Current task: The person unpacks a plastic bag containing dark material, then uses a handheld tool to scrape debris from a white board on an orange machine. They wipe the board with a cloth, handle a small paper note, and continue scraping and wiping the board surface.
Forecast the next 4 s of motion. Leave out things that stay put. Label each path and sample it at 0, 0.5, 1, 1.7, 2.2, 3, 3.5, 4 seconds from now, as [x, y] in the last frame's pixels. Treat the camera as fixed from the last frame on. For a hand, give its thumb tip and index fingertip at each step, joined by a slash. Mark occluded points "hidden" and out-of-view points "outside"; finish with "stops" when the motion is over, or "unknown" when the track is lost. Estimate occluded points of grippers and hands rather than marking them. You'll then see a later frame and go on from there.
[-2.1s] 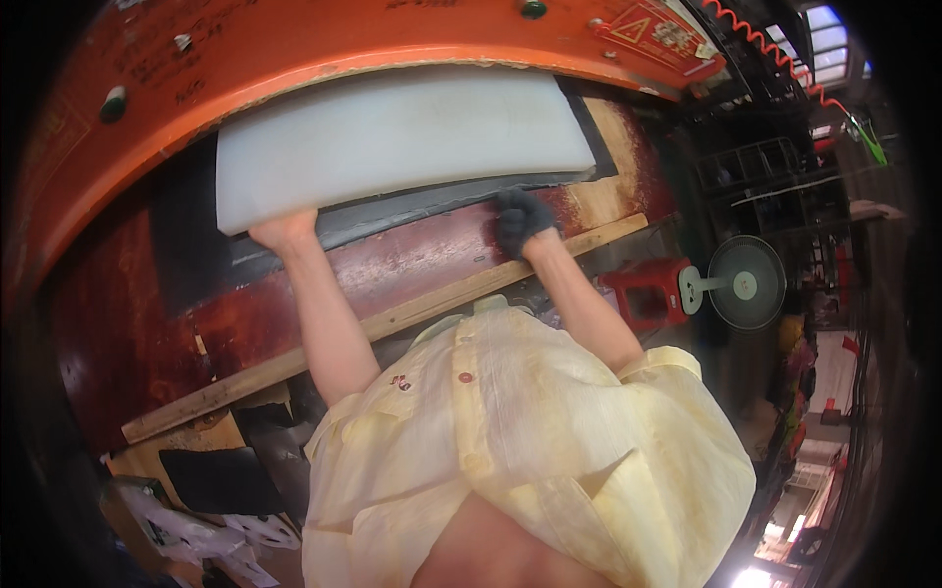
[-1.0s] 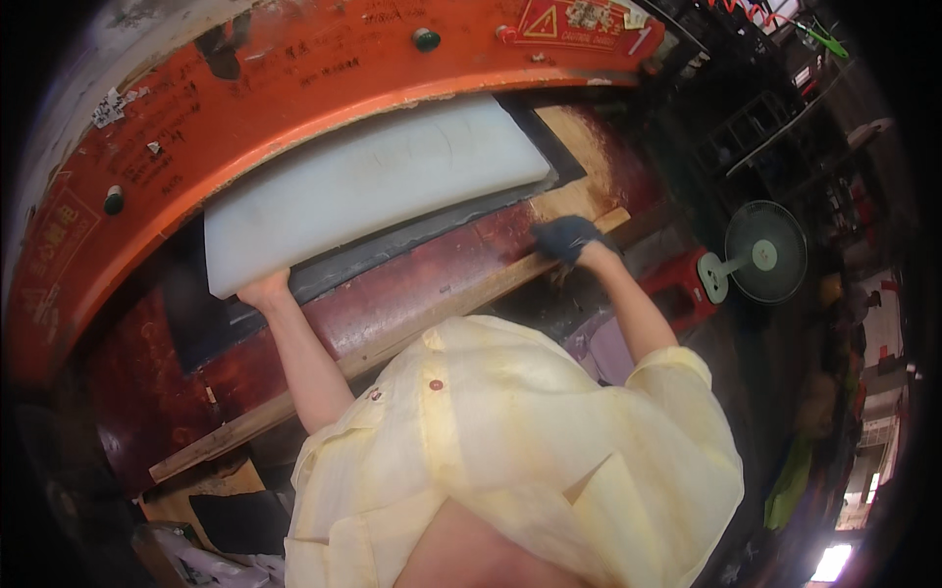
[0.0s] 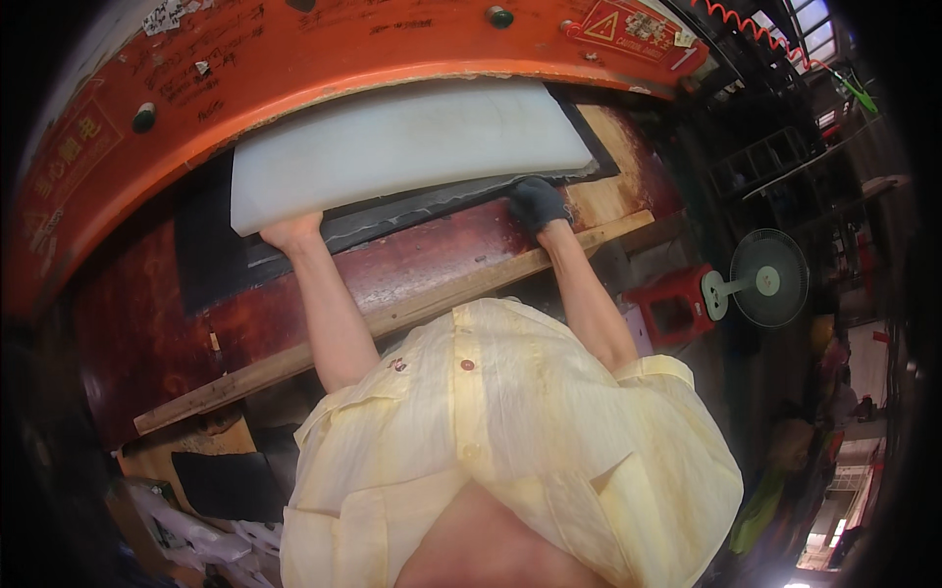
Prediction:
left hand: [252, 194]/[263, 164] [275, 180]/[279, 160] [256, 197]/[261, 162] [274, 196]/[280, 163] [265, 199]/[277, 164] [271, 189]/[281, 156] [278, 187]/[281, 161] [282, 186]/[290, 153]
right hand: [518, 185]/[517, 192] [439, 238]/[431, 233] [415, 266]/[409, 260] [524, 187]/[515, 190] [534, 165]/[540, 174] [546, 167]/[540, 176] [512, 192]/[514, 208] [473, 137]/[455, 138]

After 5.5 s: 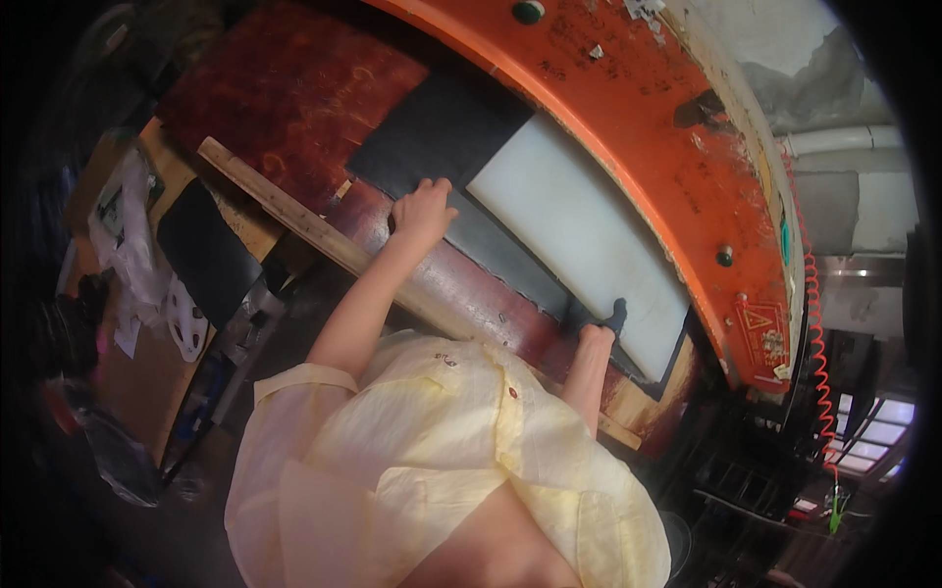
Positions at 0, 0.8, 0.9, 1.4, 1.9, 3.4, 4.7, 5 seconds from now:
white plastic cutting board: [586, 235] [584, 246] [581, 241] [569, 244] [564, 242] [566, 244] [561, 251] [558, 247]
left hand: [453, 208]/[445, 190] [531, 165]/[495, 163] [527, 173]/[491, 170] [508, 183]/[469, 177] [469, 275]/[496, 246] [471, 225]/[473, 186] [463, 167]/[447, 193] [463, 172]/[442, 191]
right hand: [622, 296]/[606, 286] [624, 304]/[605, 294] [623, 308]/[604, 297] [613, 309]/[593, 299] [609, 297]/[592, 289] [596, 284]/[583, 279] [592, 290]/[581, 290] [593, 289]/[580, 288]

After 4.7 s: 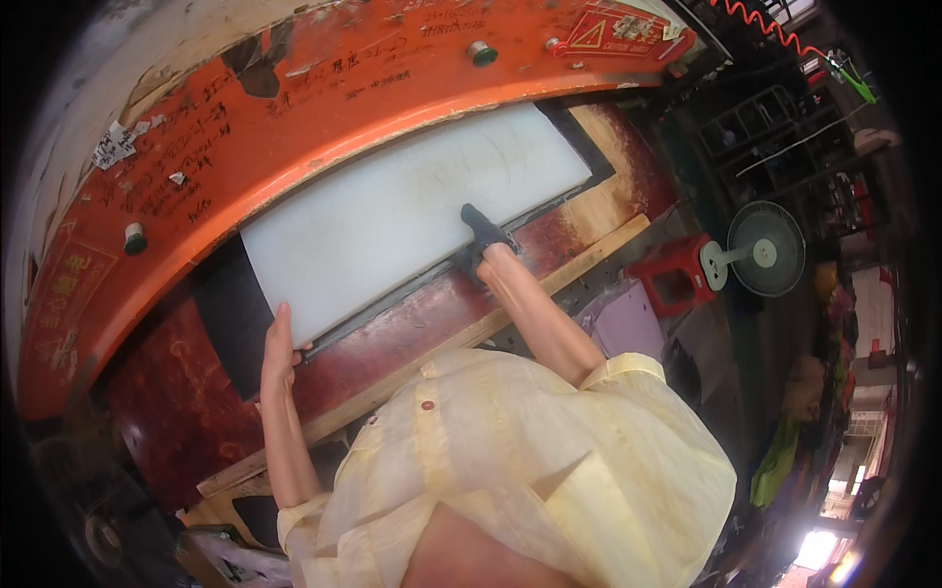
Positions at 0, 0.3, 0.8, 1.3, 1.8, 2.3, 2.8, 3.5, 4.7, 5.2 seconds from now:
left hand: [282, 300]/[304, 315] [286, 301]/[302, 319] [331, 364]/[325, 367] [345, 352]/[339, 356] [339, 357]/[332, 360] [321, 365]/[317, 371] [318, 362]/[313, 370] [439, 279]/[438, 286] [457, 264]/[455, 275] [470, 243]/[468, 254]
right hand: [462, 204]/[458, 214] [461, 204]/[455, 215] [456, 214]/[473, 216] [390, 323]/[390, 314] [453, 286]/[453, 283] [583, 190]/[586, 190] [603, 188]/[607, 191] [621, 185]/[618, 182] [639, 166]/[639, 162] [625, 229]/[624, 232]

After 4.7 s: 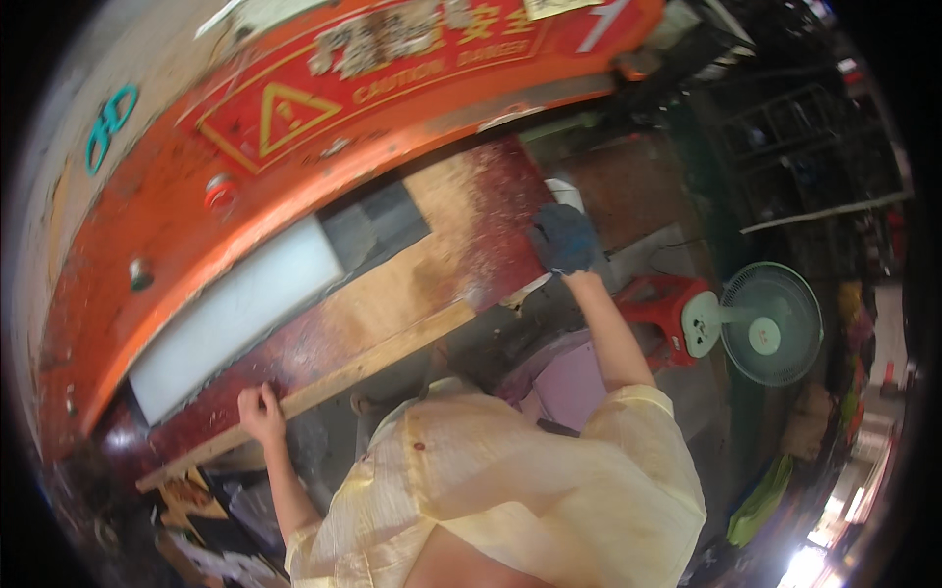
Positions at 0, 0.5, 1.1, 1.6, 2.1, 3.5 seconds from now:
left hand: [264, 386]/[265, 395] [266, 372]/[267, 381] [276, 403]/[271, 399] [371, 537]/[368, 535] [387, 527]/[388, 524] [294, 587]/[296, 585]
right hand: [542, 228]/[545, 219] [543, 298]/[547, 298] [397, 339]/[402, 335] [241, 310]/[243, 308] [208, 448]/[212, 442] [184, 467]/[169, 454]

